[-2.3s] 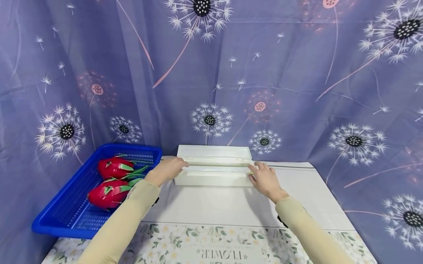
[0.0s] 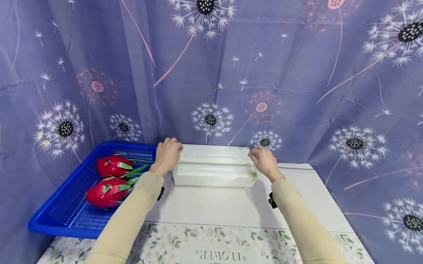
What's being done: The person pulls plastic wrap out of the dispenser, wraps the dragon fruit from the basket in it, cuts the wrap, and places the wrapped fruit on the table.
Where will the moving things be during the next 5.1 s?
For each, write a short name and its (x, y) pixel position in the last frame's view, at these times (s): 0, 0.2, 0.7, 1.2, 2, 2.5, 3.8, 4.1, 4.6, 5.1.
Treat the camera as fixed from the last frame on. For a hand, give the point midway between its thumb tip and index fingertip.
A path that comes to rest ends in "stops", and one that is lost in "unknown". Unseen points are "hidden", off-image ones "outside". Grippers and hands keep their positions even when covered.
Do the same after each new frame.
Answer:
clear plastic wrap sheet: (215, 156) (215, 155) (215, 152) (216, 150) (218, 147) (219, 145) (220, 137) (221, 135) (222, 132) (222, 129)
left hand: (184, 149) (183, 147) (183, 141) (185, 136) (186, 128) (185, 124) (184, 107) (183, 104) (182, 99) (181, 92)
right hand: (250, 156) (251, 152) (254, 144) (257, 141) (260, 135) (263, 131) (271, 115) (274, 112) (276, 106) (280, 100)

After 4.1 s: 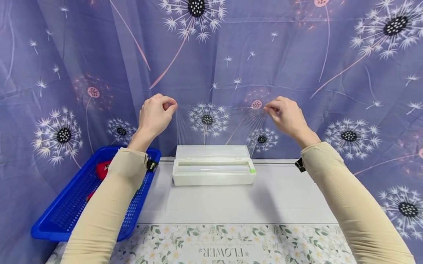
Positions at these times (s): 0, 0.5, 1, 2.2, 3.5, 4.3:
clear plastic wrap sheet: (217, 134) (217, 131) (217, 127) (218, 120) (218, 181) (216, 209)
left hand: (179, 105) (177, 100) (176, 93) (172, 83) (165, 180) (168, 249)
right hand: (268, 109) (269, 103) (272, 97) (279, 86) (283, 191) (266, 241)

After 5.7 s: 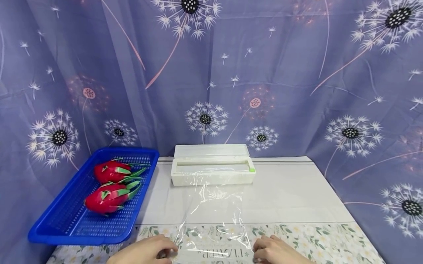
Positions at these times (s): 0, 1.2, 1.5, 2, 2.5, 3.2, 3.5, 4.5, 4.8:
left hand: (176, 261) (169, 249) (156, 220) (142, 202) (126, 189) (124, 192) (125, 193) unknown
right hand: outside (249, 220) (248, 206) (240, 205) (243, 204) (246, 207) stops

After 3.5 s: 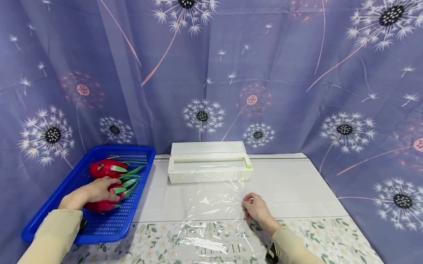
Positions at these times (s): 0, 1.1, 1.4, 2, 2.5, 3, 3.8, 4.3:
red dragon fruit with green leaves: (106, 197) (102, 197) (101, 197) (109, 188) (112, 179) (157, 177) (207, 199) (205, 201)

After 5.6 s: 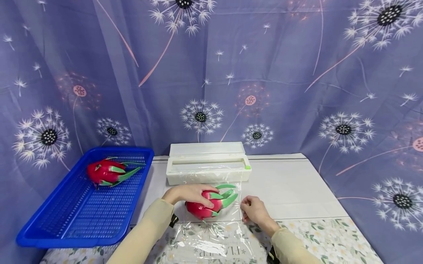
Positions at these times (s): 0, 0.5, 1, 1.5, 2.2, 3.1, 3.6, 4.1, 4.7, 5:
clear plastic wrap sheet: (209, 222) (210, 223) (210, 224) (211, 221) (211, 221) (210, 216) (209, 214) (209, 217) (208, 212) (208, 202)
red dragon fruit with green leaves: (206, 203) (207, 206) (208, 204) (209, 203) (209, 203) (209, 203) (205, 191) (205, 196) stops
left hand: (219, 199) (220, 203) (220, 195) (199, 205) (172, 263) (161, 249) (159, 256) (159, 263) (160, 248) (160, 225)
right hand: (244, 207) (243, 207) (243, 207) (250, 224) outside (260, 237) (262, 236) (265, 245) (261, 233) (260, 220)

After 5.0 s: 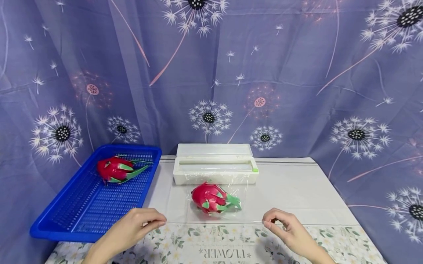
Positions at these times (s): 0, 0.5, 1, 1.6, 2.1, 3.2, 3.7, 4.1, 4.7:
clear plastic wrap sheet: (215, 204) (217, 194) stops
left hand: (167, 225) (176, 191) (182, 170) (190, 165) (187, 171) (190, 178) (194, 180) (192, 182) (196, 195)
right hand: (267, 225) (264, 201) (258, 187) (254, 189) (254, 193) (250, 195) (248, 195) stops

